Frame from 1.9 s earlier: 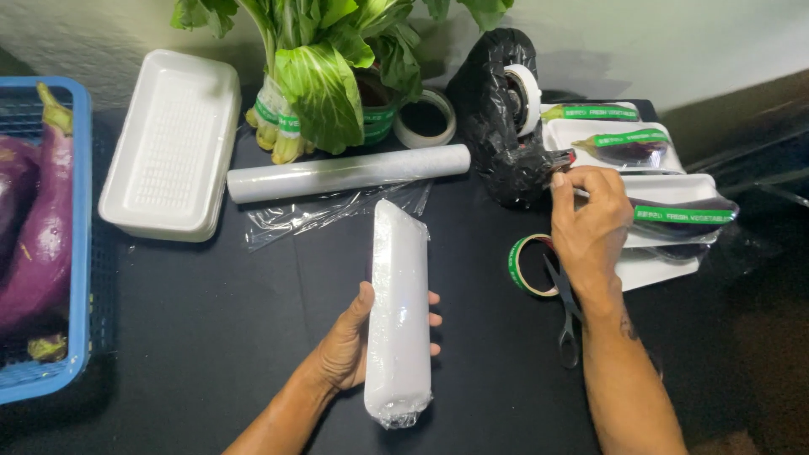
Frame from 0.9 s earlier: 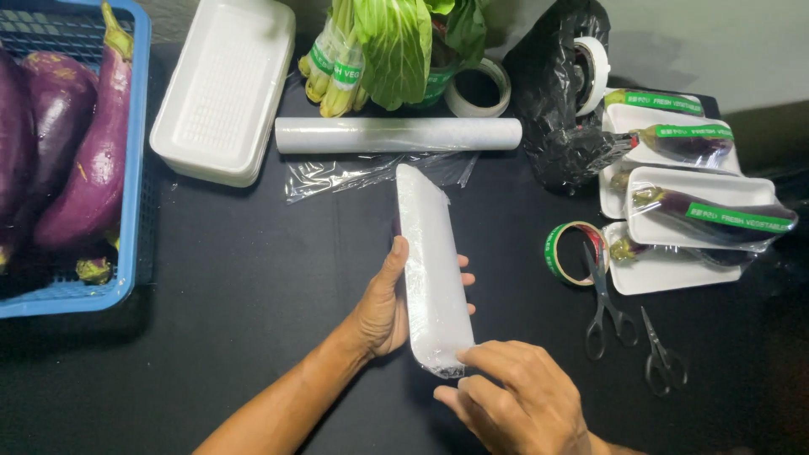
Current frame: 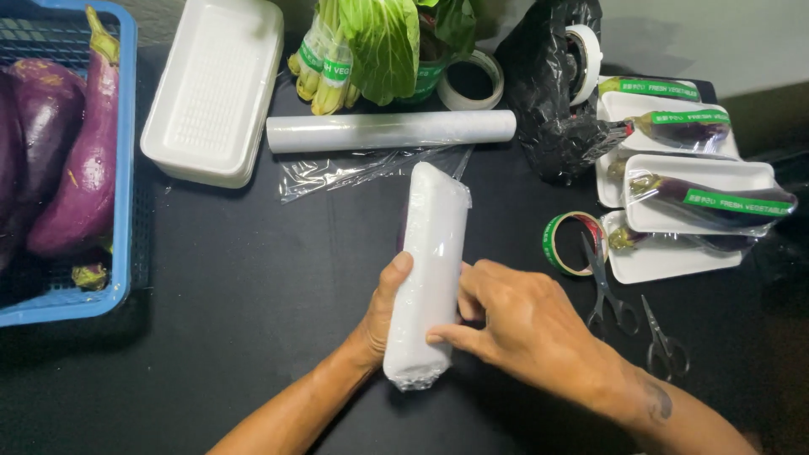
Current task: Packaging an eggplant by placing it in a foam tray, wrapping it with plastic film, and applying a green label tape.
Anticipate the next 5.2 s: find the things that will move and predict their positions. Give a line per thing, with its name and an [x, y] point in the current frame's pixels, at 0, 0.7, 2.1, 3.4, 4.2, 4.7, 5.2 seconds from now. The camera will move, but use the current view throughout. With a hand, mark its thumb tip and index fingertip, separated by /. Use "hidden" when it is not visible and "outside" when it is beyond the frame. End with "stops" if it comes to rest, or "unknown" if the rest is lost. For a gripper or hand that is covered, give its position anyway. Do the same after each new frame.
film-wrapped foam tray with eggplant: [427, 276] [411, 268] [500, 276] [497, 297] [521, 305] stops
left hand: [404, 256]/[470, 292] [365, 239]/[452, 258] [509, 281]/[499, 268] [523, 329]/[523, 309] [523, 351]/[516, 309] [523, 349]/[520, 308] [520, 343]/[514, 302]
right hand: [433, 337]/[481, 315] [407, 366]/[416, 354] [517, 253]/[512, 275] [499, 281]/[517, 309] [611, 112]/[613, 128] [602, 113]/[612, 133] [613, 148]/[618, 177]

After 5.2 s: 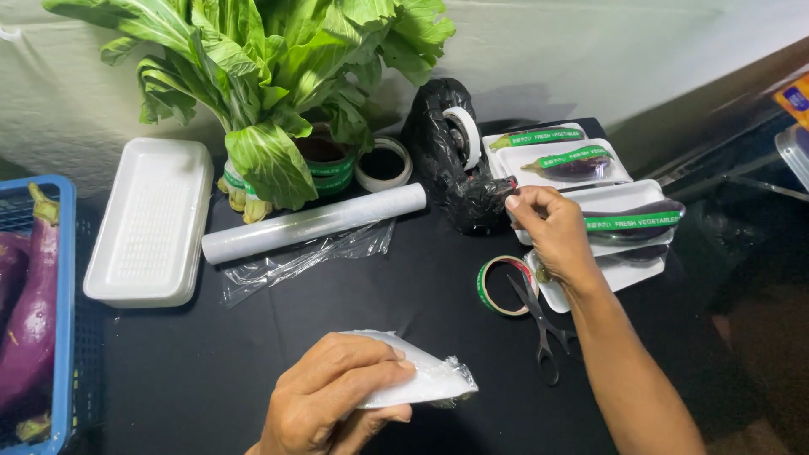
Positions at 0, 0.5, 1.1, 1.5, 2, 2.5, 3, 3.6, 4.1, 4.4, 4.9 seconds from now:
film-wrapped foam tray with eggplant: [411, 372] [413, 377] [405, 376] [392, 380] [388, 392] [400, 390] [395, 386] [396, 384] [399, 382] [402, 384] [405, 387]
left hand: [409, 411]/[407, 371] [412, 423]/[414, 383] [398, 414]/[400, 379] [391, 430]/[397, 389] [389, 446]/[393, 406] [397, 449]/[419, 396] [380, 424]/[408, 381] [388, 427]/[409, 385] [394, 431]/[413, 384] [399, 436]/[415, 385] [406, 442]/[419, 390]
right hand: [509, 199]/[520, 222] [506, 195]/[511, 209] [510, 193]/[516, 205] [473, 328]/[484, 341] [405, 427]/[434, 388] [393, 360]/[393, 339] [563, 183]/[548, 180] [486, 146]/[490, 163] [497, 157]/[497, 160] [515, 187]/[515, 182] [503, 199]/[512, 192]

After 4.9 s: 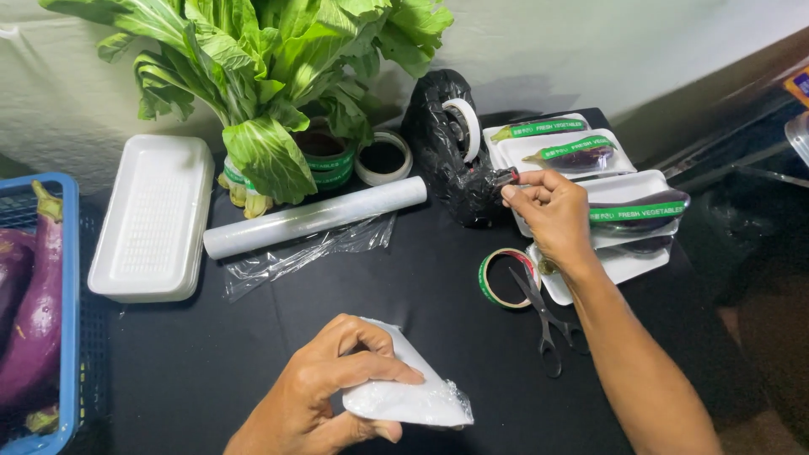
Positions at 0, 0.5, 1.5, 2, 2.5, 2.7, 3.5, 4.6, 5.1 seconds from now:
film-wrapped foam tray with eggplant: [404, 377] [409, 389] [410, 392] [404, 393] [393, 380] [400, 378] [359, 346] [354, 343] [365, 374]
left hand: [405, 430]/[418, 379] [414, 446]/[429, 393] outside/[437, 402] outside/[428, 406] [396, 420]/[408, 375] [389, 398]/[404, 361] [268, 312]/[296, 279] [276, 318]/[311, 288] [270, 309]/[322, 295]
right hand: [504, 189]/[513, 183] [503, 186]/[514, 187] [482, 422]/[470, 428] [447, 436]/[441, 380] outside/[433, 399] [463, 403]/[422, 339] [391, 319]/[407, 349] [418, 332]/[395, 324] [392, 342]/[377, 346]

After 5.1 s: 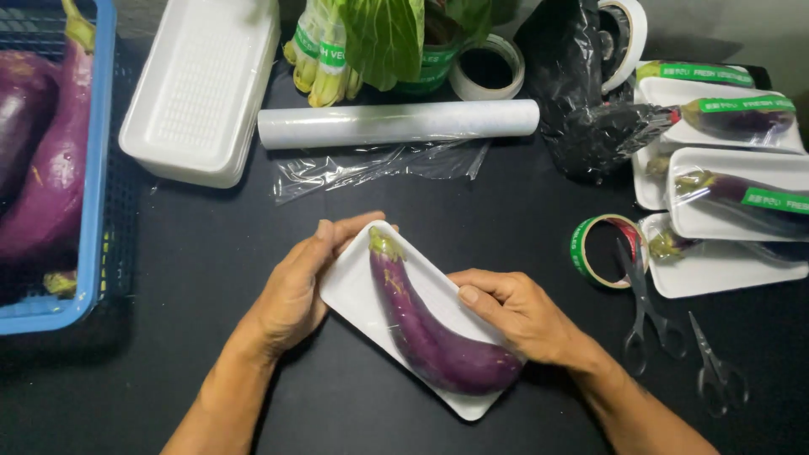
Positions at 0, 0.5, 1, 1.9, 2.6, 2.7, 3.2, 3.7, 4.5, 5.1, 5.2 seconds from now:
green label tape roll: [609, 252] [609, 252] [592, 244] [486, 301] [458, 310] [467, 306] [474, 303] [480, 302] [467, 297] [463, 306] [462, 305]
left hand: [328, 219]/[385, 219] [403, 373]/[376, 265] [401, 376]/[372, 270] [503, 351]/[497, 237] [464, 318]/[481, 249] [486, 353]/[491, 232] [477, 337]/[452, 200] [495, 354]/[501, 257] [458, 328]/[487, 244] [454, 346]/[488, 244] [457, 346]/[486, 243]
right hand: [461, 292]/[435, 293] [505, 237]/[508, 235] [568, 246]/[599, 267] [512, 321]/[503, 319] [461, 363]/[454, 360] [466, 356]/[450, 343] [485, 339]/[514, 295] [476, 353]/[518, 297] [474, 332]/[495, 301] [495, 337]/[492, 312] [490, 339]/[490, 320]

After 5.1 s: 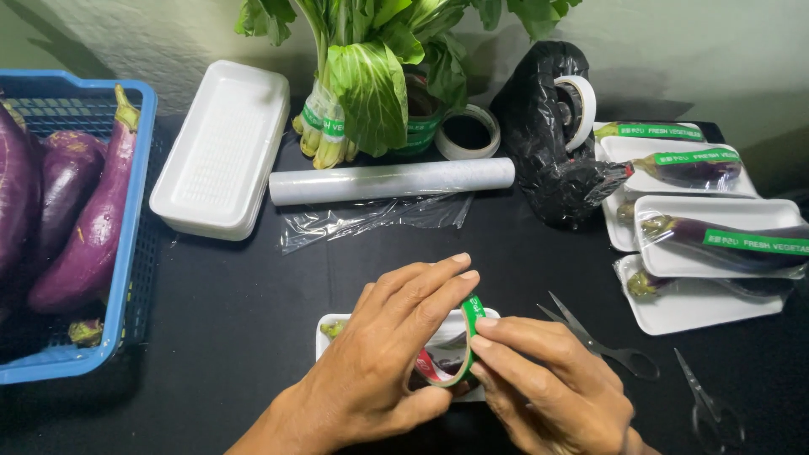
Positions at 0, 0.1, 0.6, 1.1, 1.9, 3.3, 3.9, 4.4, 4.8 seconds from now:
green label tape roll: [451, 337] [450, 337] [439, 357] [454, 331] [447, 333] [444, 331] [443, 330] [443, 331] [450, 339]
left hand: [447, 378]/[471, 282] [450, 378]/[470, 281] [433, 391]/[470, 274] [451, 372]/[455, 269] [437, 368]/[454, 266] [438, 367]/[452, 264] [436, 368]/[453, 264] [436, 367]/[453, 264] [432, 382]/[463, 269]
right hand: [481, 367]/[478, 343] [478, 368]/[476, 350] [498, 367]/[485, 326] [464, 379]/[493, 335] [456, 374]/[483, 344] [458, 373]/[475, 349] [460, 372]/[471, 341] [460, 375]/[463, 345] [481, 359]/[487, 339]

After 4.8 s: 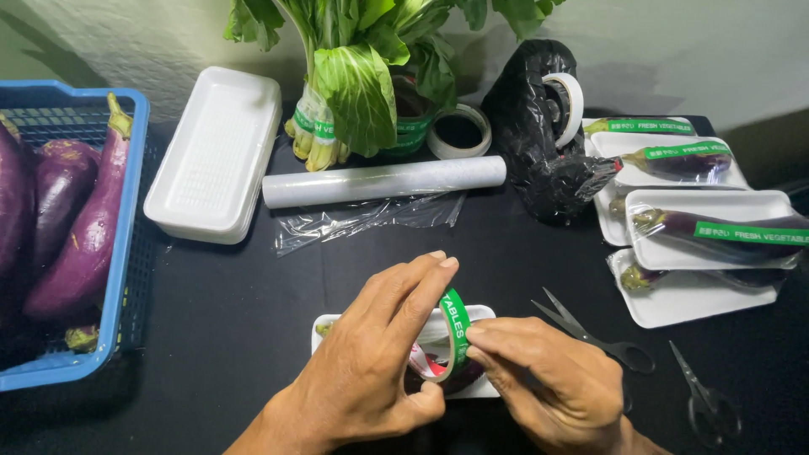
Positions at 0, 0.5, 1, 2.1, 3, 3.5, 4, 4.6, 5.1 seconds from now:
green label tape roll: [440, 335] [440, 336] [451, 361] [501, 413] [510, 414] [520, 437] outside outside [481, 416]
large black-handled scissors: [587, 337] [587, 337] [587, 337] [587, 337] [587, 337] [587, 337] [587, 337] [587, 337] [594, 358]
left hand: [424, 378]/[451, 265] [425, 380]/[450, 267] [458, 422]/[461, 304] outside/[516, 347] outside/[509, 344] outside/[527, 362] outside/[577, 381] outside/[584, 410] outside/[522, 322]
right hand: [471, 354]/[476, 334] [474, 352]/[474, 338] [514, 358]/[516, 375] [585, 367]/[640, 324] [752, 377]/outside [689, 309]/[780, 308] [583, 284]/[612, 263] [528, 252]/[520, 226] [616, 404]/[620, 353]

